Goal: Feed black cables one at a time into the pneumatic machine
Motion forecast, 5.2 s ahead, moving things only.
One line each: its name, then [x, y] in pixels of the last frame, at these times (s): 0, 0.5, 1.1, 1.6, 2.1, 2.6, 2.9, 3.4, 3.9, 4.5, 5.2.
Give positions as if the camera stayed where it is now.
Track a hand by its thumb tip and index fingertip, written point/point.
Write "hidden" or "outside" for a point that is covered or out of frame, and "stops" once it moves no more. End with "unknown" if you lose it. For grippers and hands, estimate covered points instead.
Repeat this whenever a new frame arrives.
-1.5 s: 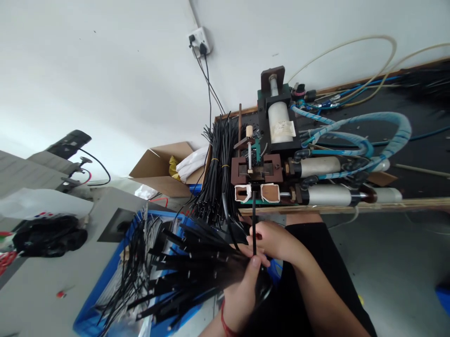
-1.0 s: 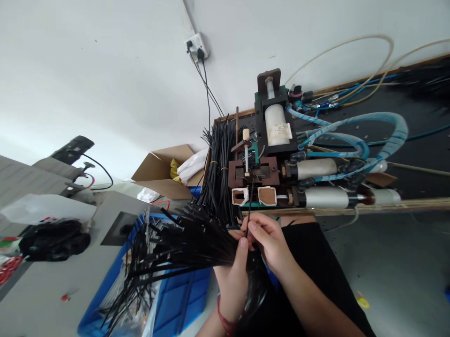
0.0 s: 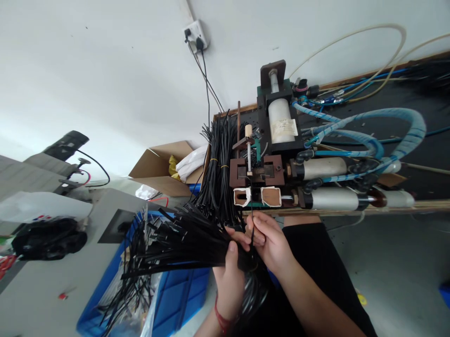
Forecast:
bundle of black cables: [202, 245] [203, 248] [207, 251] [206, 246] [205, 244] [208, 259] [213, 258] [205, 249] [198, 245] [199, 244] [209, 245]
single black cable: hidden hidden hidden hidden hidden [242, 224] [249, 220] [256, 216] [255, 215] [252, 219] hidden
left hand: [230, 240]/[240, 242] [239, 239]/[239, 251] [244, 244]/[241, 244] [235, 239]/[234, 233] [237, 239]/[241, 241] [241, 253]/[243, 247] [248, 249]/[253, 258] [236, 240]/[238, 233] [227, 242]/[233, 246] [229, 238]/[231, 248] [246, 241]/[243, 243]
right hand: [253, 216]/[251, 229] [246, 223]/[247, 238] [254, 226]/[245, 231] [253, 217]/[248, 225] [251, 216]/[246, 224] [243, 229]/[252, 239] [251, 218]/[252, 231] [257, 220]/[252, 227] [253, 215]/[251, 224] [254, 218]/[252, 231] [247, 236]/[240, 237]

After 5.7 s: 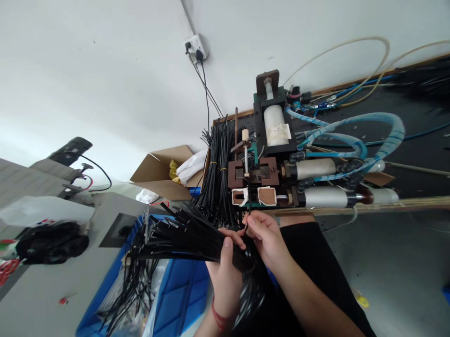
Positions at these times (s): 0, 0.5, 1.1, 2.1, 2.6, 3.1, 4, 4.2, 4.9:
bundle of black cables: [200, 241] [198, 239] [200, 236] [204, 270] [174, 291] [204, 247] [208, 230] [201, 234] [201, 235]
single black cable: [248, 215] [247, 212] [247, 213] [269, 242] hidden hidden hidden hidden hidden
left hand: [228, 236]/[232, 236] [225, 234]/[225, 228] [229, 232]/[234, 235] [234, 263]/[249, 273] [197, 290]/[209, 302] [228, 249]/[243, 270] [239, 229]/[240, 227] [229, 228]/[232, 235] [229, 229]/[229, 236]
right hand: [249, 215]/[244, 224] [248, 212]/[243, 222] [248, 212]/[243, 221] [270, 254]/[265, 269] [232, 335]/[225, 282] [233, 233]/[230, 246] [250, 214]/[243, 224] [250, 210]/[244, 220] [248, 214]/[244, 216]

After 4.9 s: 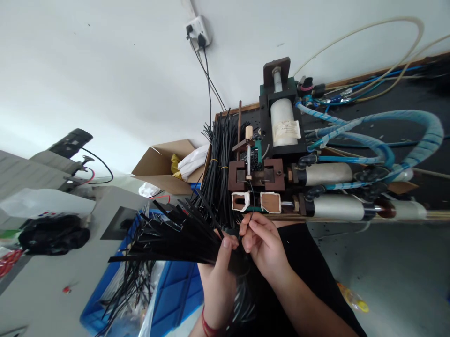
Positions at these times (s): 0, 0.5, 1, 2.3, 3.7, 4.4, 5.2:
bundle of black cables: [197, 242] [195, 242] [195, 245] [212, 271] [202, 240] [201, 240] [218, 258]
single black cable: hidden hidden hidden [254, 233] [249, 221] [248, 222] hidden
left hand: [228, 237]/[228, 242] [226, 236]/[227, 244] [228, 240]/[228, 244] [253, 270]/[257, 284] [227, 240]/[231, 241] [229, 238]/[234, 245] [252, 260]/[263, 275]
right hand: [249, 221]/[244, 222] [247, 219]/[241, 220] [246, 219]/[240, 220] [243, 240]/[245, 250] [250, 223]/[244, 226] [247, 222]/[242, 227] [253, 235]/[249, 239]

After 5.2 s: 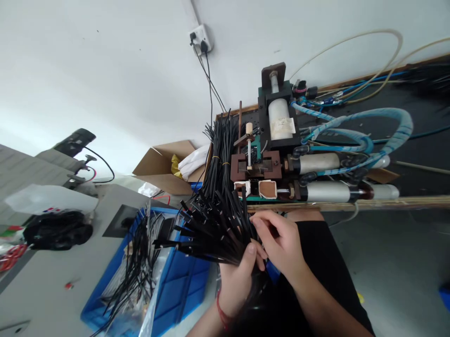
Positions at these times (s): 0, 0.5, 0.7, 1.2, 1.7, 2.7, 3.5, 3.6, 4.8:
bundle of black cables: [221, 241] [213, 232] [207, 230] [208, 229] [208, 233] [213, 236] [202, 234] stops
single black cable: hidden hidden hidden hidden hidden [244, 213] [257, 206] [255, 205] [251, 209]
left hand: [252, 241]/[262, 255] [243, 230]/[241, 225] [235, 227]/[236, 230] [237, 224]/[237, 228] [235, 228]/[243, 238] [243, 235]/[237, 230] [230, 226]/[237, 231] [229, 226]/[236, 230] [232, 227]/[239, 233]
right hand: [253, 219]/[250, 223] [250, 219]/[250, 229] [252, 207]/[249, 215] [250, 204]/[248, 212] [251, 205]/[249, 215] [247, 226]/[246, 235] [256, 208]/[252, 218] [254, 206]/[251, 215] [252, 206]/[249, 215]

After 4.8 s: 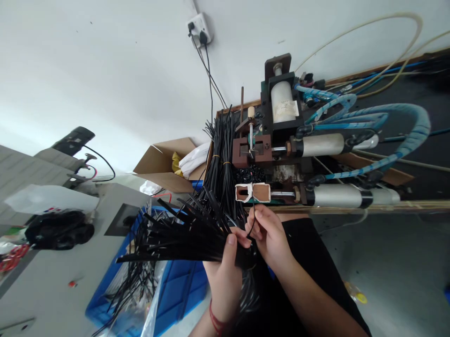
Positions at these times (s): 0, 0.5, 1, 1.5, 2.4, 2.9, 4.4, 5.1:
bundle of black cables: [204, 241] [211, 243] [215, 245] [220, 242] [212, 233] [201, 235] [208, 249] [204, 243]
single black cable: hidden hidden hidden hidden hidden hidden [243, 217] [258, 215]
left hand: [233, 233]/[241, 239] [244, 236]/[250, 246] [244, 239]/[253, 253] [255, 240]/[253, 239] [241, 229]/[241, 224] [232, 228]/[235, 229] [239, 240]/[246, 256] [235, 234]/[238, 230]
right hand: [254, 210]/[252, 219] [256, 211]/[252, 220] [247, 223]/[257, 235] [257, 228]/[251, 240] [254, 206]/[248, 218] [254, 218]/[248, 226] [246, 225]/[245, 222] [258, 213]/[253, 222]

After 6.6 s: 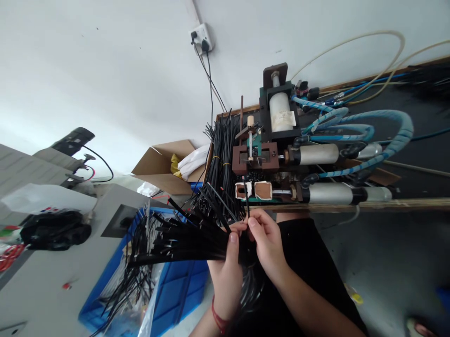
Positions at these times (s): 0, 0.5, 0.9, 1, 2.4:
bundle of black cables: [205, 241] [203, 257] [186, 273] [180, 274] hidden
left hand: [234, 233]/[235, 226] [233, 248]/[236, 248] [217, 258]/[228, 270] [214, 266]/[224, 274] unknown
right hand: [247, 217]/[245, 224] [247, 241]/[231, 241] [251, 255]/[239, 249] [248, 257]/[246, 256] [237, 232]/[236, 239]

